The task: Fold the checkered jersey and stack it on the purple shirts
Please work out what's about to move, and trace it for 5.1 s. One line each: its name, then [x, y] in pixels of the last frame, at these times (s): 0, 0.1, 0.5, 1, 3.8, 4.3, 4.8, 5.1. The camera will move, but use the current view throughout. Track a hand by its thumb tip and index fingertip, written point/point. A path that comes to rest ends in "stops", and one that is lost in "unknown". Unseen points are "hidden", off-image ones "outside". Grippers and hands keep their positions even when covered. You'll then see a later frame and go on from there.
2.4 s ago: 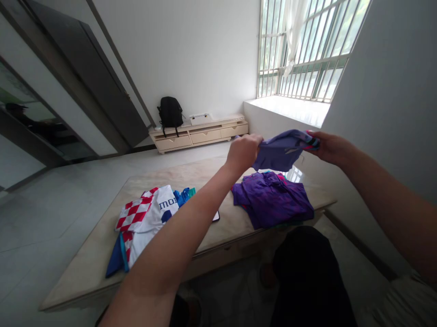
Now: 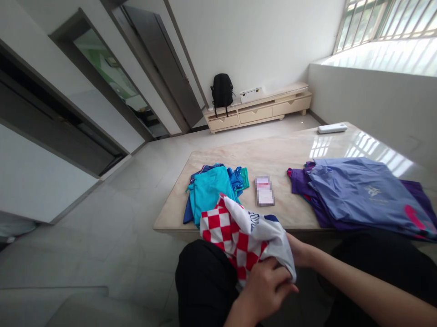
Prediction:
red and white checkered jersey: [247, 239] [250, 243] [278, 258] [294, 267] hidden hidden outside hidden
left hand: [291, 286]/[292, 276] [299, 289]/[297, 270] [252, 230]/[255, 227] [304, 298]/[316, 273] [326, 312]/[317, 295] [303, 316]/[297, 296] [301, 303]/[297, 303] outside
right hand: [267, 227]/[256, 243] [264, 234]/[258, 247] [269, 246]/[270, 250] [285, 232]/[278, 241] [353, 282]/[343, 266] unknown

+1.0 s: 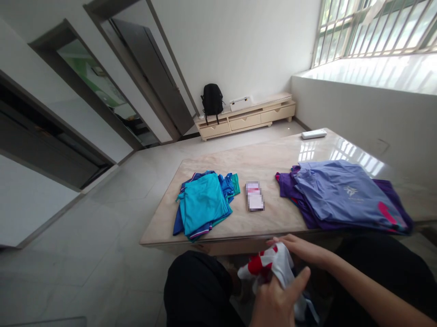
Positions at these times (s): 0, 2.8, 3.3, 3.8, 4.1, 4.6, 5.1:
red and white checkered jersey: [274, 270] outside outside outside hidden hidden hidden
left hand: [295, 302]/[305, 275] [312, 314]/[304, 297] [293, 321]/[287, 300] [289, 307]/[285, 308] outside [282, 325]/[295, 323] [300, 316]/[292, 312]
right hand: [275, 236]/[269, 246] [333, 279]/[325, 265] unknown

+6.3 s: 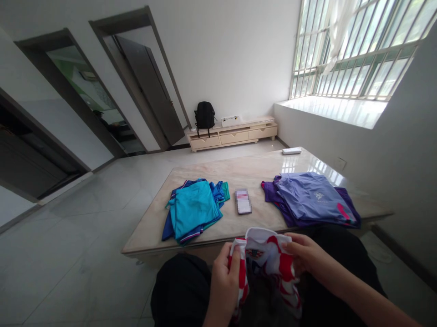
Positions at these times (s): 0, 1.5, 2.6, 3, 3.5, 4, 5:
red and white checkered jersey: [265, 266] [273, 264] [267, 275] [284, 279] [291, 277] [278, 275] [288, 299]
left hand: [241, 246]/[244, 257] [270, 282]/[268, 259] [249, 255]/[251, 258] [250, 263]/[256, 256] [264, 257]/[268, 260] [256, 263]/[262, 257] [277, 292]/[281, 287]
right hand: [277, 243]/[276, 249] [269, 260]/[261, 268] [284, 266]/[284, 268] [312, 269]/[303, 255] [314, 254]/[307, 246] [307, 238]/[301, 232] [306, 323]/[283, 291]

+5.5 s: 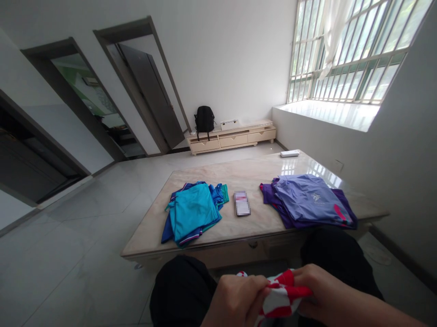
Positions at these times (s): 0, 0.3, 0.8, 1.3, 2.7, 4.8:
red and white checkered jersey: [281, 297] [285, 301] [282, 288] [267, 292] [282, 280] [278, 192]
left hand: [267, 293]/[269, 295] [270, 295]/[270, 300] [264, 292]/[268, 292] [241, 298]/[241, 285] unknown

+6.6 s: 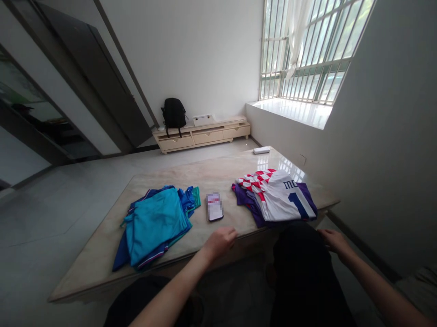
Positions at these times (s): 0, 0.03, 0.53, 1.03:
left hand: [234, 238]/[236, 238] [224, 234]/[227, 233] [164, 236]/[160, 232] [159, 240]/[155, 242]
right hand: [316, 228]/[317, 233] [315, 226]/[315, 230] [278, 218]/[281, 220] [261, 247]/[262, 250]

